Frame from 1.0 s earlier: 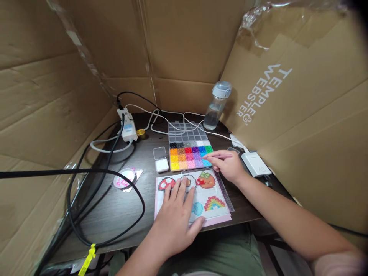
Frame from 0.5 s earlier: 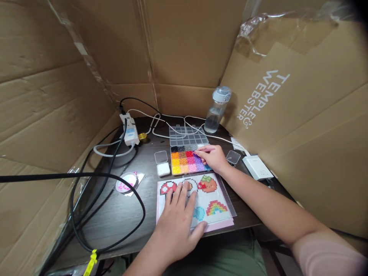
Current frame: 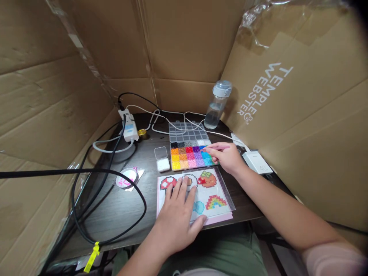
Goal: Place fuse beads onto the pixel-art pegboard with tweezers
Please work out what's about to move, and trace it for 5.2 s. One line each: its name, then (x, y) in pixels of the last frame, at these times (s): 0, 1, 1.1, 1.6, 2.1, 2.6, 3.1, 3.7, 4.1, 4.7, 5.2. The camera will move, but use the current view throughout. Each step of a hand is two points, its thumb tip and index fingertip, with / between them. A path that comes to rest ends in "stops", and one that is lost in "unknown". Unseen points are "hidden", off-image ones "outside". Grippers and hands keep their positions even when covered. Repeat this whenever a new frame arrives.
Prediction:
pink tweezers: (211, 149) (223, 175) (222, 175) (213, 150) (206, 145) (223, 174) (223, 175) (221, 166) (202, 147) (221, 173) (221, 174)
right hand: (204, 151)/(204, 151) (213, 180)/(210, 179) (213, 179)/(210, 179) (203, 151)/(202, 152) (197, 147)/(196, 147) (213, 180)/(210, 179) (212, 180)/(209, 179) (211, 168)/(208, 168) (194, 147)/(194, 148) (210, 178)/(207, 176) (212, 178)/(209, 177)

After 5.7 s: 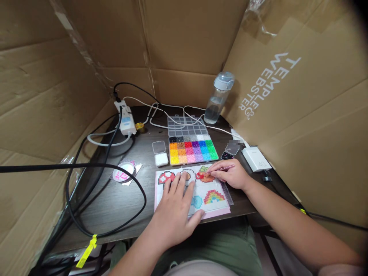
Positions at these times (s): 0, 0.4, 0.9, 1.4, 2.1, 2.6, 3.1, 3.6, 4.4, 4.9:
pink tweezers: (220, 169) (221, 166) (201, 139) (214, 153) (218, 167) (218, 156) (202, 138) (220, 169) stops
right hand: (210, 173)/(207, 173) (211, 169)/(208, 169) (194, 138)/(193, 139) (205, 156)/(203, 155) (209, 172)/(207, 171) (208, 157)/(205, 157) (194, 138)/(194, 139) (210, 174)/(207, 172) stops

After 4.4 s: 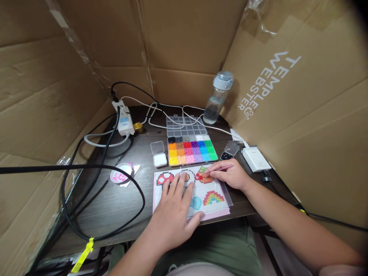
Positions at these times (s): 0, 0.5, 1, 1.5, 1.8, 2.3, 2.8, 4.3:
pink tweezers: (219, 169) (219, 169) (208, 144) (207, 149) (220, 170) (219, 170) (219, 170) (202, 143)
right hand: (209, 174)/(206, 173) (209, 173)/(206, 173) (196, 142)/(193, 142) (199, 152)/(197, 151) (210, 175)/(207, 173) (210, 176)/(207, 174) (210, 176)/(206, 175) (192, 141)/(190, 142)

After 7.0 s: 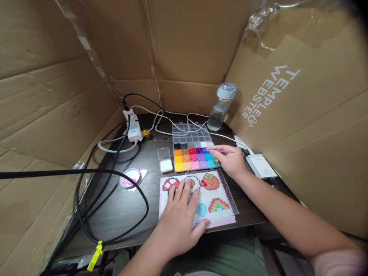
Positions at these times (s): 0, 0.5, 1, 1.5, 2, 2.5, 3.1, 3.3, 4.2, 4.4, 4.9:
pink tweezers: (220, 151) (223, 179) (225, 177) (225, 177) (220, 152) (213, 153) (226, 177) stops
right hand: (209, 151)/(207, 149) (213, 183)/(210, 182) (214, 182)/(211, 181) (214, 182)/(212, 181) (210, 149)/(206, 148) (202, 155)/(201, 153) (215, 181)/(212, 180) stops

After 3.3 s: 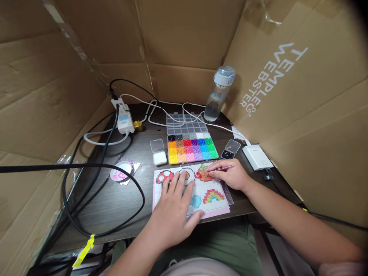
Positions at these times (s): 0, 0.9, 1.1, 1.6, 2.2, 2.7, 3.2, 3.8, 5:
pink tweezers: (220, 169) (219, 169) (219, 169) (218, 169) (218, 169) (220, 162) (204, 140) (215, 158) (220, 168)
right hand: (208, 173)/(205, 172) (207, 173)/(205, 172) (207, 173)/(205, 172) (207, 173)/(205, 172) (207, 173)/(205, 173) (208, 165)/(206, 164) (192, 139)/(190, 139) (204, 163)/(201, 162) (209, 172)/(208, 172)

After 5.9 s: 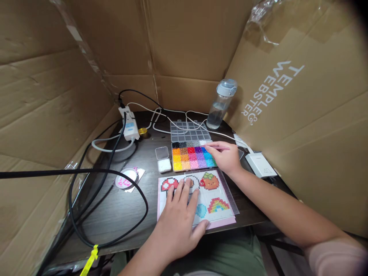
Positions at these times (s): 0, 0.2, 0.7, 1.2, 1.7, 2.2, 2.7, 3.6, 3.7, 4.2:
pink tweezers: (216, 147) (221, 169) (223, 177) (223, 177) (223, 176) (223, 178) (223, 177) (227, 151) (221, 146) (211, 148)
right hand: (205, 147)/(203, 147) (210, 173)/(208, 171) (212, 182)/(211, 181) (212, 183)/(210, 181) (212, 182)/(211, 181) (212, 184)/(210, 182) (213, 183)/(212, 182) (212, 151)/(211, 152) (207, 144)/(205, 145) (201, 150)/(200, 149)

